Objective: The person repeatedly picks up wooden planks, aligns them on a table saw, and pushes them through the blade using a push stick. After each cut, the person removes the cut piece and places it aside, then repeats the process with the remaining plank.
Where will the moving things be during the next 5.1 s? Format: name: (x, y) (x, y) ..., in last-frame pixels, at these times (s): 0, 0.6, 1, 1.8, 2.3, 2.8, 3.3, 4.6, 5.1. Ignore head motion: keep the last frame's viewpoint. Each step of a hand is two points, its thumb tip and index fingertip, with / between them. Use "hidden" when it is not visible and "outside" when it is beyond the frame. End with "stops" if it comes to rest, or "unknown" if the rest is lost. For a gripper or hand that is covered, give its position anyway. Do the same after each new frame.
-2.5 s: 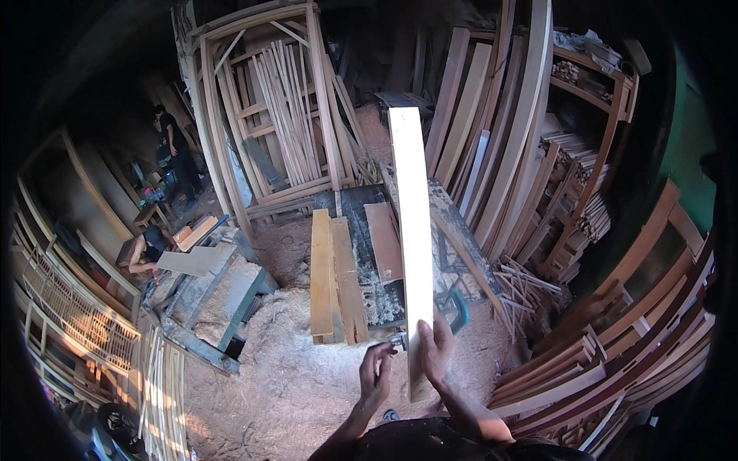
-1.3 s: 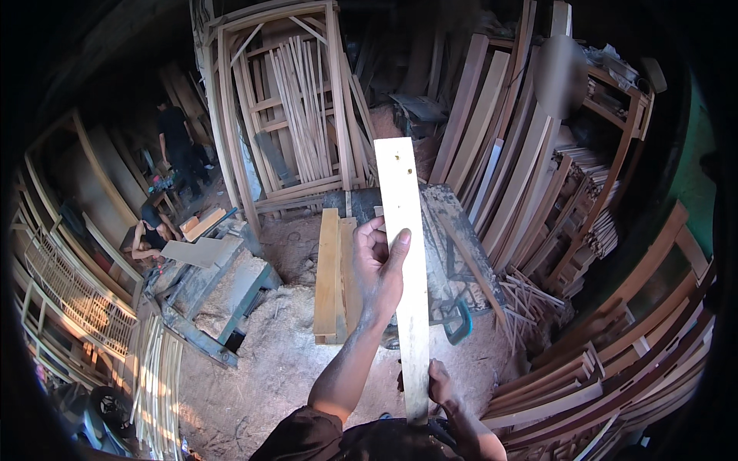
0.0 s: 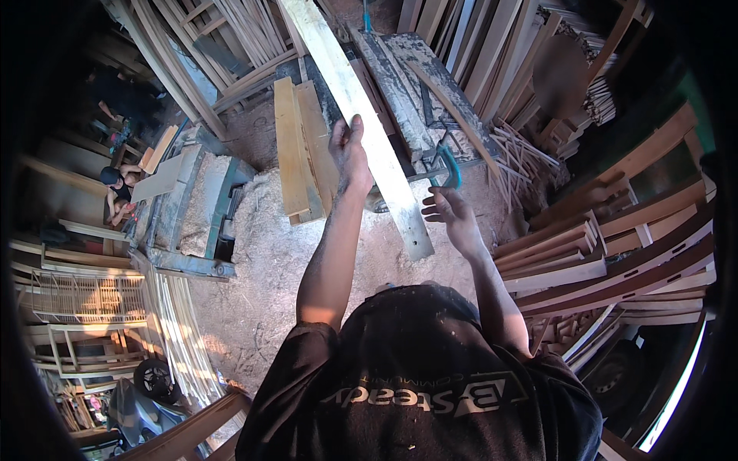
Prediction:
pale wooden plank: (360, 121) (387, 149) (412, 195) (395, 148) (390, 134) (387, 125) (384, 115) stops
long thin wooden push stick: (454, 114) (454, 114) (454, 114) (454, 114) (454, 114) (454, 114) (454, 114) (467, 101) (445, 239)
left hand: (356, 118)/(359, 116) (401, 165)/(380, 157) (427, 222)/(406, 204) (408, 172)/(395, 159) (402, 169)/(393, 153) (415, 228)/(408, 194) (409, 204)/(404, 180) (406, 184)/(392, 147) (405, 180)/(395, 158)
right hand: (437, 195)/(429, 191) (432, 261)/(439, 243) (431, 297)/(442, 270) (418, 243)/(426, 219) (411, 221)/(420, 198) (409, 202)/(413, 183) (406, 190)/(408, 172) (506, 223)/(499, 213) (488, 337)/(481, 334)

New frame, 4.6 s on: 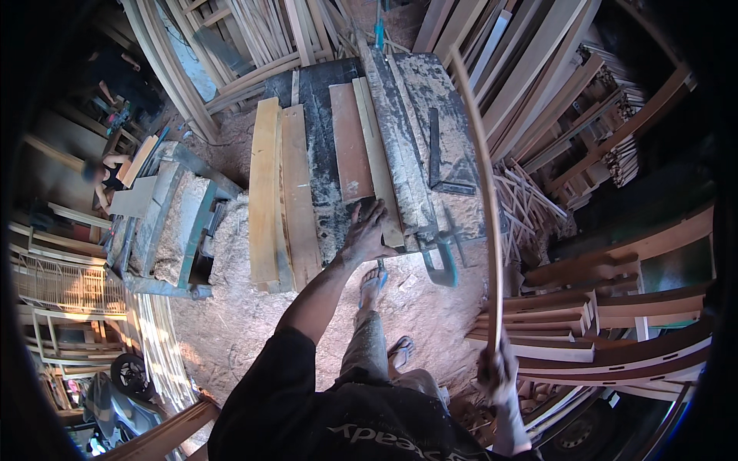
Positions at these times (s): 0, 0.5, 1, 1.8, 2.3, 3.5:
pale wooden plank: (376, 157) (378, 159) (378, 158) (376, 147) (374, 142) (374, 138)
long thin wooden push stick: (489, 194) (424, 347) (422, 345) (424, 330) (422, 318) (421, 310)
left hand: (394, 255)/(385, 208) (394, 250)/(386, 221) (385, 245)/(385, 219) (381, 235)/(383, 209) (378, 231)/(384, 203) (418, 272)/(408, 261)
right hand: (496, 351)/(492, 326) (449, 440)/(445, 429) (441, 433)/(443, 417) (448, 426)/(447, 411) (448, 424)/(448, 406) (446, 402)/(450, 378)

